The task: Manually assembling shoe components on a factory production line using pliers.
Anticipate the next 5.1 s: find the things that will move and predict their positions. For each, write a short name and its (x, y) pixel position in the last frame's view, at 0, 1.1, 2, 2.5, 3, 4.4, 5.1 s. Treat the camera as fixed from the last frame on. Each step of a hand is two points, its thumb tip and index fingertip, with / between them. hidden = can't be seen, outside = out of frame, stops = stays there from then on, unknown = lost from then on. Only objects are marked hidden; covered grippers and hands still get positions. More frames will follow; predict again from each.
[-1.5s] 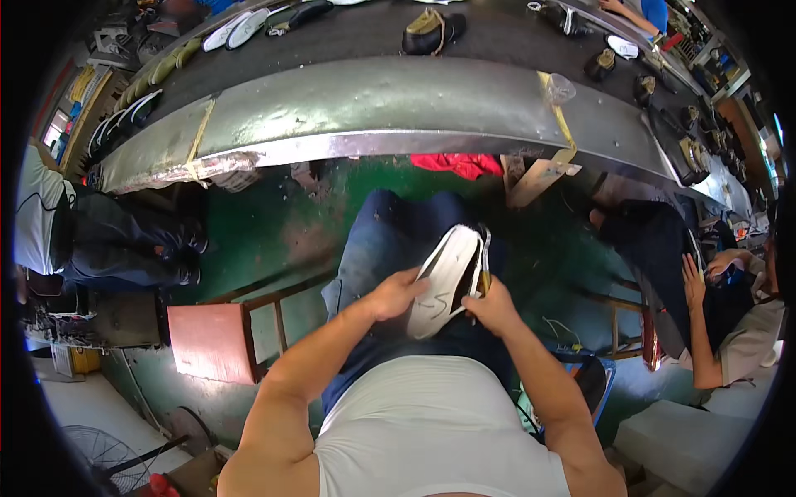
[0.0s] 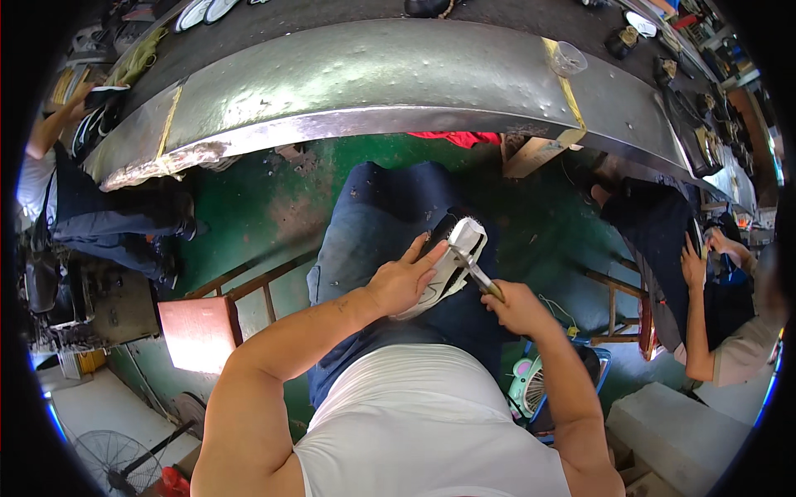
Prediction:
metal lasting pliers with yellowish handles: (476, 272) (481, 276) (466, 278) (455, 263) (471, 281) (457, 306) (483, 315)
left hand: (430, 274)/(442, 242) (403, 300)/(408, 236) (430, 256)/(423, 257) (416, 234)/(425, 231) (447, 245)/(442, 232) (444, 278)/(436, 231) (435, 298)/(411, 248)
right hand: (488, 296)/(489, 286) (475, 304)/(474, 299) (476, 312)/(474, 305) (465, 286)/(477, 284) (475, 300)/(463, 304) (480, 330)/(481, 319) (494, 335)/(486, 338)

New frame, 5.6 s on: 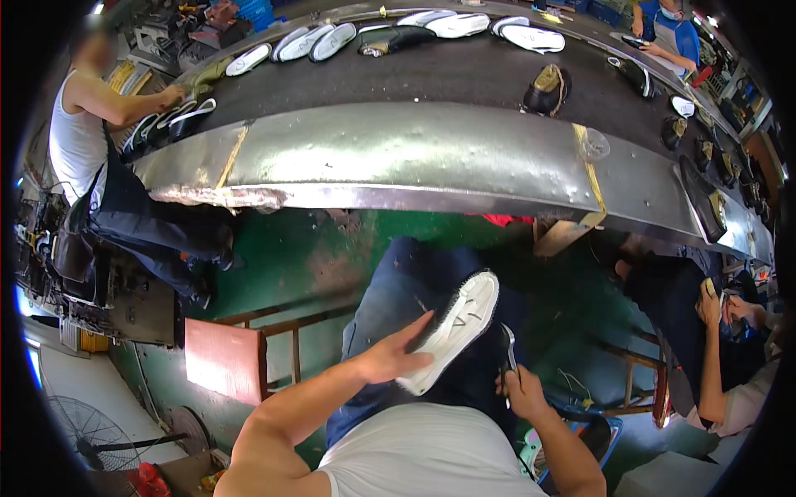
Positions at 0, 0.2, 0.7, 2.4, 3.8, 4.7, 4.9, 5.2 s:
metal lasting pliers with yellowish handles: (511, 357) (504, 348) (504, 332) (494, 340) (450, 312) (472, 308) (477, 300) (484, 301)
black loafer with white insole: (450, 332) (446, 212) (494, 56) (495, 75) stops
black loafer with white insole: (396, 41) (396, 41) (396, 41) (441, 280) (392, 323) (412, 316) (420, 321) (432, 325)
left hand: (431, 360)/(429, 316) (422, 250)/(414, 199) (499, 86)/(499, 70) (424, 337)/(404, 277) (416, 288)/(424, 262) (423, 295)/(418, 264) (421, 303)/(421, 270) (415, 332)/(420, 287)
right hand: (505, 374)/(501, 379) (507, 361)/(496, 371) (510, 344)/(495, 353) (497, 350)/(481, 359) (449, 329)/(455, 319) (455, 337)/(473, 329) (452, 328)/(472, 320) (467, 336)/(476, 323)

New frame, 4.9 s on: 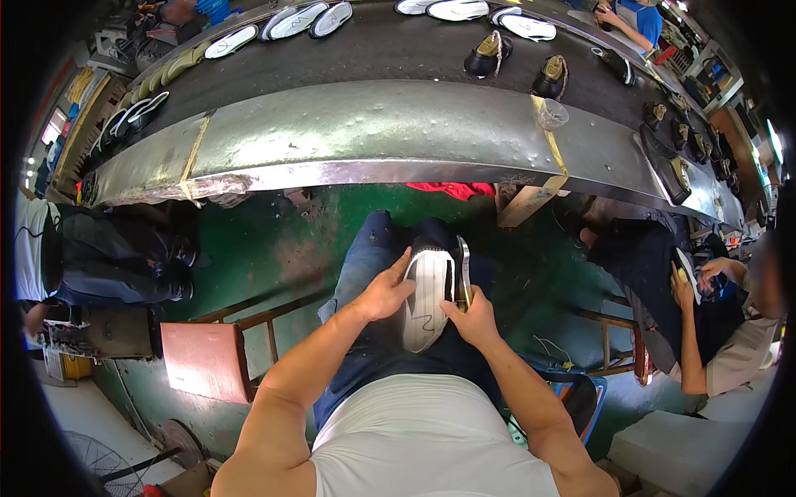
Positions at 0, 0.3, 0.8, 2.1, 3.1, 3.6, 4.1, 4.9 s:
metal lasting pliers with yellowish handles: (465, 273) (470, 275) (462, 322) (472, 294) (484, 305) (493, 302) (464, 307) (446, 311)
black loafer with white insole: (427, 293) (434, 296) (441, 297) (442, 286) (440, 290) (430, 302) (442, 299) (431, 297)
left hand: (411, 281)/(407, 249) (407, 311)/(406, 266) (427, 336)/(410, 288) (431, 304)/(439, 276) (415, 333)/(415, 276) (451, 270)/(440, 252) (432, 307)/(426, 297) (428, 277)/(425, 268)
right hand: (444, 303)/(461, 294) (458, 310)/(465, 296) (478, 342)/(478, 318) (480, 314)/(484, 311) (480, 325)/(478, 325) (484, 332)/(483, 325) (479, 329)/(481, 307) (442, 333)/(436, 336)

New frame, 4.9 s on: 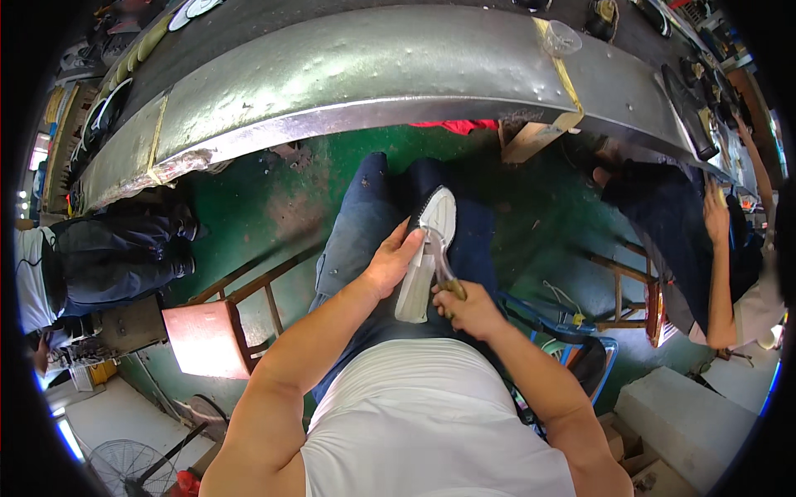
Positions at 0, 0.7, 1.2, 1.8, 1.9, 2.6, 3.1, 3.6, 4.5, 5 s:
metal lasting pliers with yellowish handles: (444, 267) (474, 216) (468, 256) (468, 255) (466, 255) (466, 257) (462, 269) (474, 230) (459, 303) (458, 327)
black loafer with white insole: (425, 253) (432, 258) stops
left hand: (419, 232)/(419, 220) (437, 236)/(437, 228) (432, 236)/(439, 228) (435, 238)/(439, 226) (434, 236)/(440, 227) (437, 231)/(429, 225) (442, 231)/(441, 223) (449, 246)/(442, 234) (447, 253)/(436, 234) (434, 268)/(416, 231)
right hand: (440, 294)/(434, 296) (478, 240)/(477, 251) (480, 283)/(477, 290) (486, 275)/(471, 279) (475, 277)/(465, 282) (483, 279)/(469, 280) (466, 295)/(455, 300) (481, 256)/(489, 269) (476, 324)/(479, 317) (483, 340)/(484, 328)

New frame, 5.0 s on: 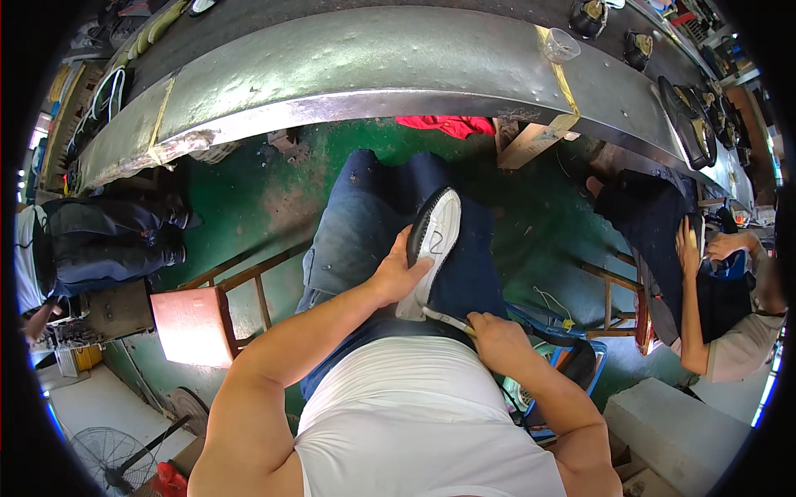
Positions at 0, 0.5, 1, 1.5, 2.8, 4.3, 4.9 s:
metal lasting pliers with yellowish handles: (450, 321) (465, 276) (467, 273) (461, 254) (464, 248) (415, 242) (396, 233)
black loafer with white insole: (429, 252) (432, 249) (352, 168) outside outside stops
black loafer with white insole: hidden hidden outside outside outside (374, 251) (374, 248)
left hand: (428, 261)/(412, 224) (423, 288)/(403, 237) (314, 215)/(320, 165) outside outside (371, 212)/(376, 181) (362, 200)/(365, 179)
right hand: (475, 334)/(476, 323) (471, 308)/(473, 298) (471, 289)/(465, 299) (473, 264)/(460, 278) (474, 256)/(456, 272) (420, 278)/(414, 279) (419, 267)/(425, 258)

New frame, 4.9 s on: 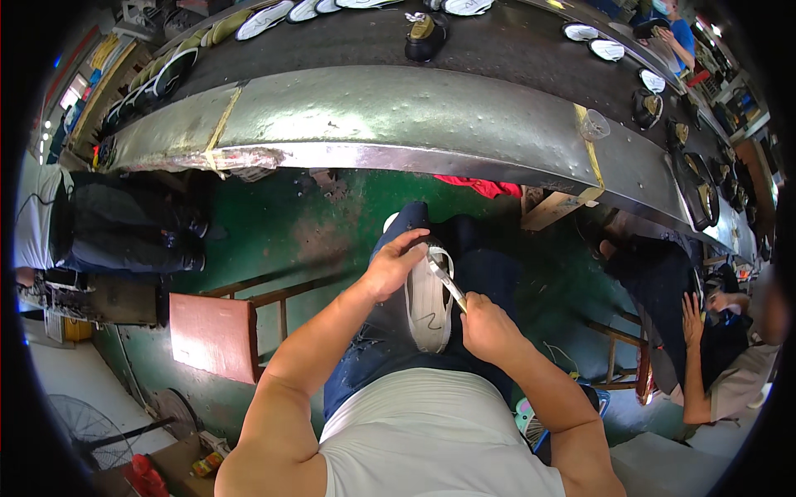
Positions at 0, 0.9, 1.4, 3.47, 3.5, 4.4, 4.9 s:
metal lasting pliers with yellowish handles: (450, 285) (475, 280) (505, 319) (489, 278) (489, 279) (518, 308) (497, 318)
black loafer with white insole: (429, 296) (444, 294) (469, 296) (464, 293) (463, 294) (485, 263) (461, 302)
left hand: (425, 251)/(428, 232) (424, 298)/(423, 258) (448, 325)/(446, 278) (447, 303)/(441, 276) (442, 302)/(430, 278) (482, 272)/(479, 215) (448, 268)/(461, 282)
right hand: (467, 316)/(472, 309) (454, 307)/(466, 300) (512, 344)/(515, 331) (494, 296)/(500, 297) (494, 297)/(500, 297) (506, 333)/(504, 327) (507, 342)/(506, 324)

